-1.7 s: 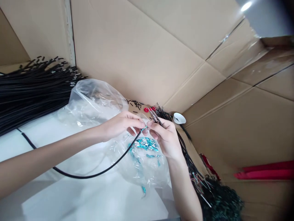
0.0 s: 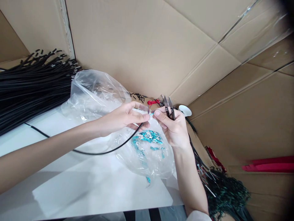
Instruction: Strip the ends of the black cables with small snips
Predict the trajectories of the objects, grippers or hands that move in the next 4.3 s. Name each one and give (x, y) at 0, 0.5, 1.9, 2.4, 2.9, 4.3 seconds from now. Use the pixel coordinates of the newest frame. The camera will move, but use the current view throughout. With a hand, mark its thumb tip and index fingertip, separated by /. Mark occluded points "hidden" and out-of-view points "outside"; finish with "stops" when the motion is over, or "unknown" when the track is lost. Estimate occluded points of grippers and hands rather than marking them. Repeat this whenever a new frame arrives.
black cable: (91, 153) (62, 144) (91, 160) (74, 148) (87, 144) (95, 143)
small black-handled snips: (169, 109) (165, 110) (168, 124) (178, 121) (187, 139) (181, 156)
left hand: (154, 120)/(149, 113) (148, 126)/(145, 124) (154, 128)/(153, 128) (150, 132)/(151, 135) (149, 142)/(154, 149) (143, 155)/(151, 158)
right hand: (154, 111)/(155, 116) (152, 114)/(154, 120) (155, 123)/(156, 130) (162, 121)/(164, 128) (194, 135)/(178, 143) (175, 158)/(179, 160)

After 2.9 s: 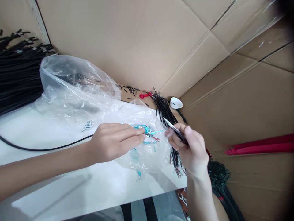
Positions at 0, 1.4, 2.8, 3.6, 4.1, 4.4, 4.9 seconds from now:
black cable: (64, 146) (75, 143) hidden (73, 141) stops
small black-handled snips: (177, 132) (171, 149) (170, 150) (169, 150) (167, 150) (166, 149) (163, 135)
left hand: (139, 138)/(144, 144) (133, 151)/(141, 153) unknown
right hand: (185, 127)/(169, 136) (165, 152)/(169, 153) (165, 156)/(168, 152) (163, 155)/(165, 151) (162, 156)/(164, 153) (160, 155)/(164, 155) (163, 137)/(166, 146)

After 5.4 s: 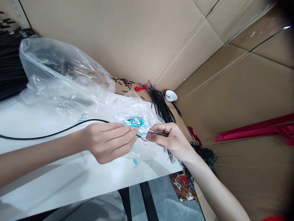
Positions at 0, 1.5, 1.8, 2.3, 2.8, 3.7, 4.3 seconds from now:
black cable: (64, 130) (54, 111) (50, 115) (46, 114) (36, 111) (30, 122) (19, 122)
small black-handled snips: (158, 133) (153, 134) (156, 136) (162, 133) (165, 138) (164, 138) (169, 141)
left hand: (126, 143)/(135, 148) (126, 151)/(133, 147) (122, 146)/(137, 148) (134, 137)/(137, 141) (134, 140)/(137, 147) (130, 133)/(130, 142) (130, 125)/(123, 139)
right hand: (144, 138)/(147, 141) (149, 145)/(159, 147) (148, 147)/(152, 152) (152, 142)/(153, 147) (154, 146)/(157, 151) (154, 143)/(151, 143) (154, 130)/(150, 135)

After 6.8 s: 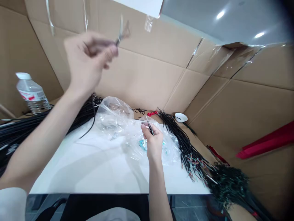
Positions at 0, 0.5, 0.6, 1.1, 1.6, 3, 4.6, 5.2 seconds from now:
black cable: (93, 103) (60, 49) (57, 65) (79, 132) (100, 131) (111, 126) (102, 134) (102, 134)
small black-handled snips: (150, 127) (120, 109) (125, 113) (130, 122) (136, 118) (156, 139) (157, 151) (155, 151)
left hand: (119, 45)/(114, 47) (75, 6)/(42, 20) outside/(47, 8) (129, 137)/(128, 135) (143, 135)/(147, 136) (147, 142)/(142, 146) (128, 144)/(127, 147) (124, 146)/(127, 143)
right hand: (142, 124)/(142, 124) (109, 111)/(111, 107) (114, 114)/(116, 113) (123, 121)/(128, 126) (131, 117)/(133, 124) (148, 143)/(154, 147) (154, 153)/(156, 155) (151, 153)/(153, 154)

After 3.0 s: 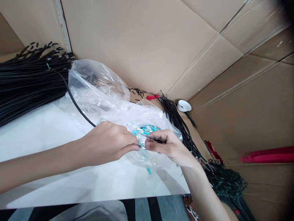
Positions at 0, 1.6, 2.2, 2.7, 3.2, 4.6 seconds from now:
black cable: (82, 113) (58, 129) (58, 129) (56, 130) (55, 131) (54, 138)
small black-handled snips: (156, 139) (155, 159) (151, 158) (150, 159) (148, 161) (152, 141)
left hand: (142, 146)/(134, 146) (109, 147)/(109, 149) (103, 149)/(109, 142) (103, 149)/(108, 150) (104, 151)/(107, 150) (106, 154)/(112, 156)
right hand: (143, 145)/(151, 151) (150, 162)/(152, 163) (146, 161)/(148, 162) (143, 163)/(146, 162) (142, 164)/(144, 162) (140, 151)/(151, 157)

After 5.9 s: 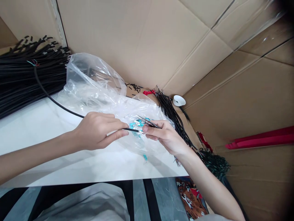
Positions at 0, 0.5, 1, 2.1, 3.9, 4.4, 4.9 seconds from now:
black cable: (73, 113) (77, 94) (75, 86) (74, 86) (97, 68) (92, 75) (85, 79)
small black-handled snips: (151, 123) (153, 120) (160, 117) (157, 124) (170, 81) (162, 102) (162, 109)
left hand: (126, 130)/(127, 130) (130, 128)/(135, 128) (126, 121)/(130, 120) (126, 121)/(131, 121) unknown
right hand: (141, 129)/(150, 135) (146, 126)/(153, 131) (151, 117)/(153, 123) (145, 123)/(145, 127) (158, 77)/(160, 90) (154, 99)/(153, 105) (155, 107)/(156, 113)

